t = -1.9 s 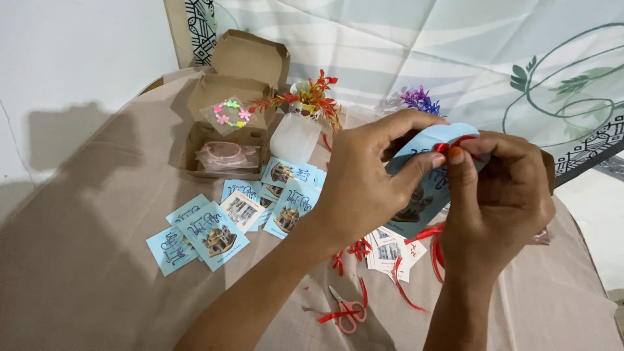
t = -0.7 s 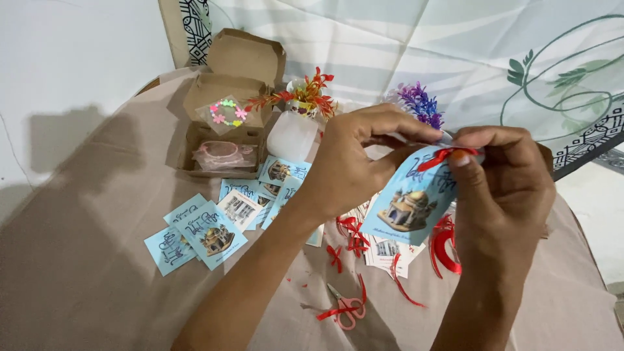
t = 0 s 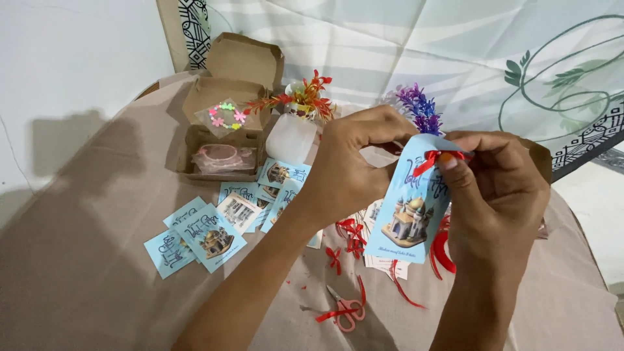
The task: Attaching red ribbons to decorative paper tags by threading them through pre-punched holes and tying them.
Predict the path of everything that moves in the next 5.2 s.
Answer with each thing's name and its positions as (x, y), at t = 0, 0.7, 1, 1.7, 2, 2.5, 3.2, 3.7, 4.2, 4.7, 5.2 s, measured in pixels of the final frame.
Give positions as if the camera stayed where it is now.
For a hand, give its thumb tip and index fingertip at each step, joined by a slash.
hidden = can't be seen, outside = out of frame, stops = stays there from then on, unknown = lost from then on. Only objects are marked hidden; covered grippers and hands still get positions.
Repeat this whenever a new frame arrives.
light blue paper tag with mosque print: (411, 202) (442, 184) (411, 183) (413, 170) (416, 172) (410, 175) (405, 175) (407, 176) (411, 176) (408, 173) (404, 172)
red ribbon bow: (435, 157) (463, 143) (440, 147) (438, 139) (439, 148) (429, 140) (420, 140) (426, 136) (428, 137) (428, 129) (427, 131)
left hand: (430, 162)/(433, 138) (436, 177)/(445, 165) (411, 127)/(425, 118) (408, 142)/(436, 98) (415, 146)/(429, 125) (414, 139)/(417, 135) (414, 138)/(416, 132) (417, 135)/(422, 128) (418, 143)/(425, 127) (415, 130)/(425, 125) (420, 139)/(423, 127)
right hand: (445, 153)/(455, 146) (472, 140)/(484, 138) (450, 144)/(468, 136) (444, 146)/(464, 125) (446, 145)/(450, 140) (436, 144)/(457, 117) (452, 136)/(437, 132) (441, 139)/(444, 139) (432, 138)/(451, 133) (435, 137)/(449, 144) (427, 142)/(429, 142)

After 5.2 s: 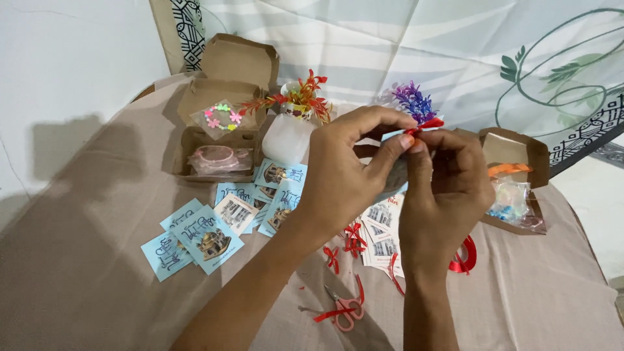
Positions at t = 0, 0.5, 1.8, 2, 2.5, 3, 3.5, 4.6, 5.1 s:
light blue paper tag with mosque print: (397, 171) (403, 158) (389, 154) (389, 154) (385, 162) (383, 165) (386, 178) (385, 178) (384, 168)
red ribbon bow: (419, 129) (401, 126) (396, 124) (392, 125) (398, 130) (396, 130) (402, 143) (398, 141) (405, 137)
left hand: (411, 137)/(414, 125) (382, 131)/(393, 129) (380, 130)/(390, 124) (380, 129)/(388, 124) (386, 134)/(395, 129) (382, 131)/(393, 128) (388, 141)/(398, 137) (384, 130)/(399, 132) (387, 138)/(405, 133)
right hand: (419, 140)/(422, 140) (392, 147)/(402, 136) (382, 152)/(390, 146) (379, 145)/(396, 139) (400, 143)/(397, 149) (399, 143)/(403, 139) (425, 139)/(412, 128) (415, 141)/(414, 137) (402, 139)/(416, 126)

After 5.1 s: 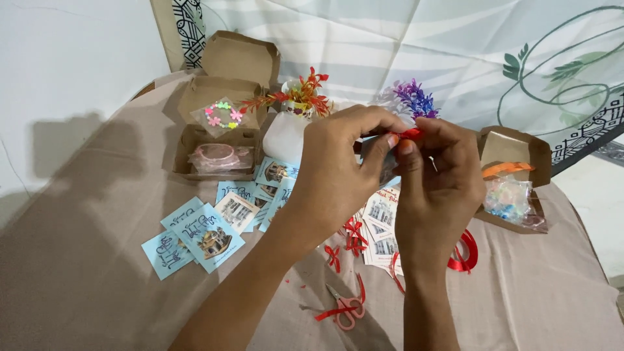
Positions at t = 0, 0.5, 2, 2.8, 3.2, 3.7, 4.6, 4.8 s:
light blue paper tag with mosque print: (387, 166) (393, 177) (406, 189) (411, 191) (409, 190) (401, 171) (383, 158) (410, 150)
red ribbon bow: (408, 135) (415, 135) (419, 138) (427, 145) (427, 147) (421, 142) (403, 133) (432, 135)
left hand: (390, 135)/(408, 131) (395, 135)/(408, 129) (400, 133)/(403, 128) (406, 135)/(388, 122) (404, 135)/(377, 130) (406, 133)/(389, 121) (380, 121)/(388, 111) (388, 129)/(375, 93)
right hand: (405, 137)/(419, 123) (409, 142)/(446, 126) (403, 156)/(408, 141) (393, 165)/(395, 149) (392, 172)/(397, 169) (483, 132)/(444, 120) (414, 151)/(416, 155) (437, 151)/(438, 157)

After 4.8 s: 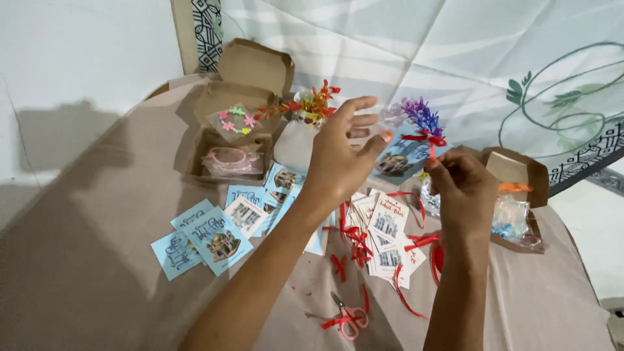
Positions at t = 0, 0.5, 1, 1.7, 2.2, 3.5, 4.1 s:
light blue paper tag with mosque print: (407, 154) (401, 151) (402, 153) (345, 129) stops
red ribbon bow: (426, 140) (410, 134) (409, 139) (349, 113) stops
left hand: (386, 137)/(373, 103) (396, 132)/(387, 102) (402, 136)/(394, 110) (366, 166)/(365, 157) (328, 184)/(328, 176) (299, 173)/(301, 179) (300, 176)/(300, 169)
right hand: (432, 158)/(433, 164) (416, 155)/(415, 151) (412, 158)/(410, 157) (389, 187)/(383, 179) (353, 212)/(355, 205) (438, 188)/(436, 190) (477, 178)/(475, 174)

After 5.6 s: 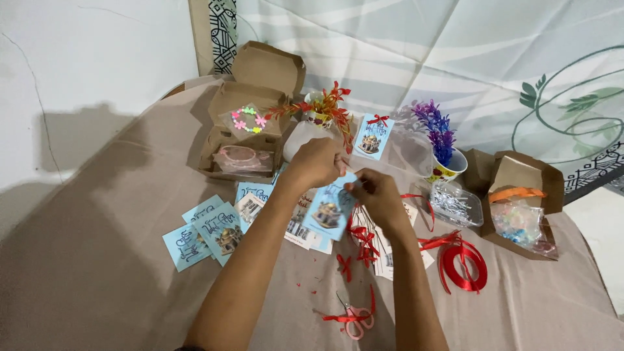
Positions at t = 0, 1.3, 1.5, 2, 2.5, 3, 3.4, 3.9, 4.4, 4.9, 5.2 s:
light blue paper tag with mosque print: (331, 208) (378, 193) (377, 192) (378, 195) (361, 172) (338, 179) (338, 179) (350, 182) (379, 202) (380, 194) (391, 165)
red ribbon bow: (362, 237) (362, 237) (362, 237) (362, 237) (362, 237) (362, 237) (363, 235) (376, 186) (388, 179) (394, 167) (401, 141)
left hand: (337, 165)/(338, 170) (383, 169)/(389, 160) (389, 170)/(396, 159) (392, 178)/(396, 167) (366, 158)/(369, 151) (347, 162)/(342, 154) (346, 164)/(342, 156) (356, 164)/(358, 157) (388, 166)/(382, 177) (391, 170)/(388, 172) (388, 144)/(382, 146)
right hand: (349, 188)/(346, 185) (402, 168)/(400, 171) (404, 167)/(401, 169) (404, 168)/(402, 171) (412, 168)/(411, 169) (366, 230)/(372, 227) (360, 229)/(365, 227) (394, 192)/(386, 191) (408, 173)/(400, 174) (422, 163)/(411, 159) (411, 164)/(413, 155)

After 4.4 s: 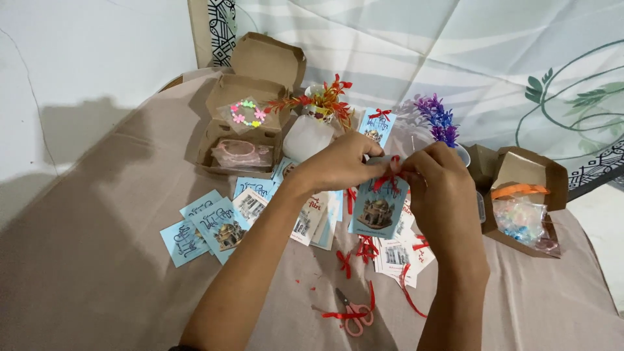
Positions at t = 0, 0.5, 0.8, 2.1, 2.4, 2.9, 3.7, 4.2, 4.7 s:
light blue paper tag with mosque print: (379, 200) (381, 192) (392, 161) (328, 228) stops
red ribbon bow: (389, 176) (395, 164) (403, 137) (334, 209) (334, 209) (334, 209) hidden hidden hidden
silver twist tie: (413, 144) (417, 155) (407, 143) (404, 151) (401, 152) (412, 133) (422, 144) (419, 155) (418, 160)
left hand: (389, 162)/(383, 173) (392, 166)/(389, 168) (390, 140)/(383, 142) (397, 155)/(398, 153) (402, 137)/(404, 138) (408, 135)/(410, 134) (419, 144)/(422, 141) (410, 153)/(414, 154) (410, 159)/(417, 161)
right hand: (409, 169)/(401, 170) (424, 159)/(413, 155) (412, 160)/(415, 151) (412, 163)/(415, 152) (410, 161)/(409, 152) (436, 149)/(434, 139) (430, 146)/(431, 142) (427, 151)/(424, 148) (426, 153)/(425, 153)

